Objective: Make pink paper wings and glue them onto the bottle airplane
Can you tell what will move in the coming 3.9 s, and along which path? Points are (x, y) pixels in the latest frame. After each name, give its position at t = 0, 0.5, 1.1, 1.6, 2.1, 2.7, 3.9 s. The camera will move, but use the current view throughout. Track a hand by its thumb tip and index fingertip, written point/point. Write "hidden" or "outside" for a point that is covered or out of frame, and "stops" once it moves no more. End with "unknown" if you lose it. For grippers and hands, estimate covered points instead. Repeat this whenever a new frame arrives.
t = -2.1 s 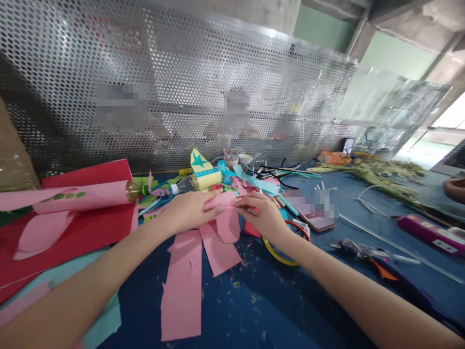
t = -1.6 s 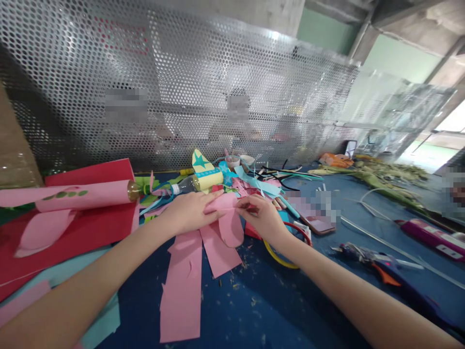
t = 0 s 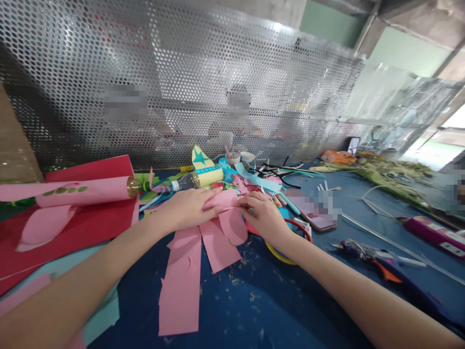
rounded pink paper wing: (233, 226) (234, 226) (232, 227) (232, 227) (229, 225) (227, 226) (230, 212)
green bottle wrapped in pink paper: (210, 204) (209, 204) (209, 204) (210, 203) (207, 207) (206, 204) (198, 219)
left hand: (224, 207)/(221, 187) (223, 209)/(221, 187) (218, 210)/(221, 187) (218, 206)/(220, 188) (219, 216)/(223, 187) (217, 211)/(222, 187) (224, 204)/(228, 203)
right hand: (239, 207)/(234, 210) (241, 209)/(238, 210) (240, 209)/(238, 208) (241, 209)/(238, 210) (240, 208)/(238, 208) (240, 209)/(237, 211) (246, 205)/(243, 204)

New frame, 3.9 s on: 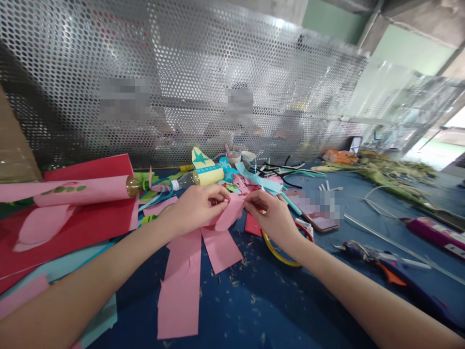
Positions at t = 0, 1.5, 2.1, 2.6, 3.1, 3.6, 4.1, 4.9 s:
rounded pink paper wing: (230, 212) (224, 214) (226, 234) (232, 249) (238, 248) (237, 236) (232, 227) (229, 224)
green bottle wrapped in pink paper: (203, 216) (203, 216) (203, 216) (203, 216) (203, 216) (203, 216) (210, 209) (208, 206)
left hand: (225, 204)/(229, 203) (234, 204)/(233, 201) (227, 226)/(227, 215) (234, 231)/(229, 230) (226, 226)/(226, 228) (221, 220)/(224, 228) (224, 215)/(220, 195) (223, 208)/(220, 191)
right hand: (247, 205)/(244, 204) (244, 209)/(239, 208) (240, 224)/(237, 221) (237, 228)/(234, 226) (241, 225)/(238, 222) (243, 216)/(236, 215) (240, 208)/(232, 208) (240, 207)/(237, 207)

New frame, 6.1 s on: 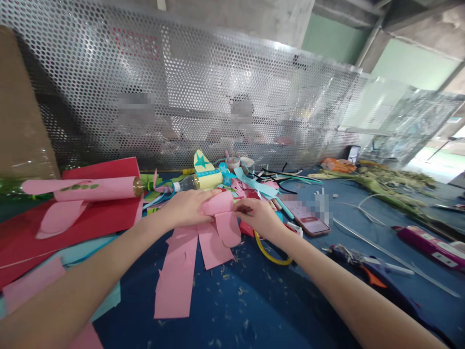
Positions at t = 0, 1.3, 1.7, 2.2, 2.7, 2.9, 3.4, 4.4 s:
left hand: (216, 218)/(220, 191) (219, 220)/(224, 197) (219, 220)/(225, 197) (224, 221)/(225, 192) (224, 225)/(224, 193) (226, 225)/(223, 192) (223, 218)/(224, 192) (224, 218)/(222, 192)

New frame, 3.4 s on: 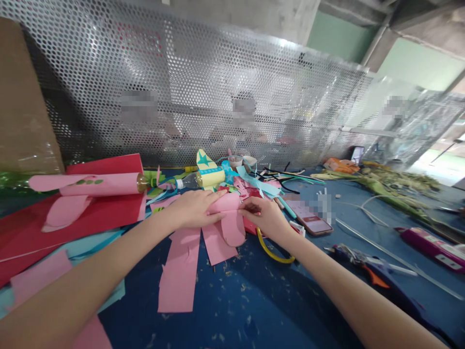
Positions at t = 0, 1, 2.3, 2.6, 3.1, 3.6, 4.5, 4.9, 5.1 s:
rounded pink paper wing: (232, 228) (232, 226) (234, 227) (235, 226) (233, 216) (235, 216) (239, 210) (258, 213) (279, 234)
green bottle wrapped in pink paper: (211, 207) (211, 207) (212, 207) (211, 208) (201, 224) stops
left hand: (225, 215)/(227, 190) (227, 215)/(225, 189) (227, 216)/(228, 191) (226, 221)/(227, 190) (232, 205)/(229, 195) (233, 197)/(229, 197) (233, 196)/(237, 196) (247, 205)/(247, 205) (259, 222)/(264, 224)
right hand: (241, 212)/(240, 213) (243, 212)/(241, 214) (246, 212)/(241, 215) (247, 213)/(240, 212) (248, 206)/(247, 206) (248, 204)/(246, 204) (253, 199)/(249, 198) (276, 208)/(272, 201) (306, 232)/(304, 229)

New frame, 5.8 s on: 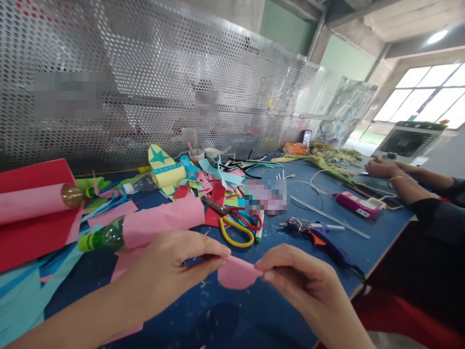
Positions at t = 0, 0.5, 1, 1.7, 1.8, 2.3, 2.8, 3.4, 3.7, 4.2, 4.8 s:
rounded pink paper wing: (238, 273) (238, 277) (209, 276) (194, 240) (194, 235) (188, 224) stops
green bottle wrapped in pink paper: (151, 225) (151, 225) (151, 225) (151, 225) (166, 212) (156, 209) (157, 210) (159, 210) stops
left hand: (217, 255)/(229, 259) (221, 263)/(229, 269) (192, 260)/(198, 265) (182, 223)/(178, 228) (182, 219)/(177, 223) (177, 208)/(176, 205) (175, 214)/(178, 209) (175, 214)/(178, 216) (178, 212)/(178, 215) (177, 211)/(177, 216) (176, 213)/(183, 198)
right hand: (263, 272)/(258, 274) (256, 267)/(250, 263) (228, 252)/(220, 254) (207, 221)/(203, 224) (206, 216)/(204, 220) (199, 208)/(198, 210) (201, 208)/(199, 211) (201, 208)/(201, 212) stops

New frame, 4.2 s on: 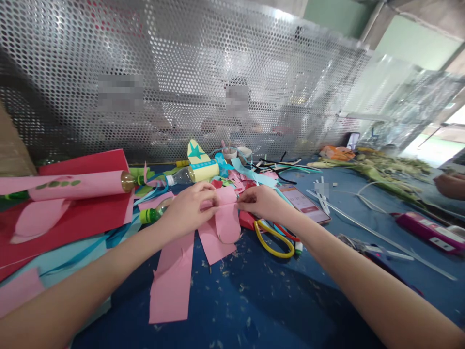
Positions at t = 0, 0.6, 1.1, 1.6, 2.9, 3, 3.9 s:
green bottle wrapped in pink paper: (203, 203) (205, 203) (205, 203) (204, 203) (190, 206) stops
blue hot glue gun with orange trigger: (373, 252) (373, 252) (381, 257) (408, 252) (238, 202) (239, 199) (254, 200)
left hand: (216, 205)/(216, 210) (215, 206)/(221, 192) (218, 203)/(218, 189) (218, 208)/(221, 191) (214, 210)/(217, 189) stops
right hand: (237, 207)/(237, 210) (236, 207)/(239, 207) (371, 260)/(389, 266) (372, 252)/(355, 262) (228, 215)/(254, 226) (229, 215)/(255, 225) (244, 214)/(255, 221)

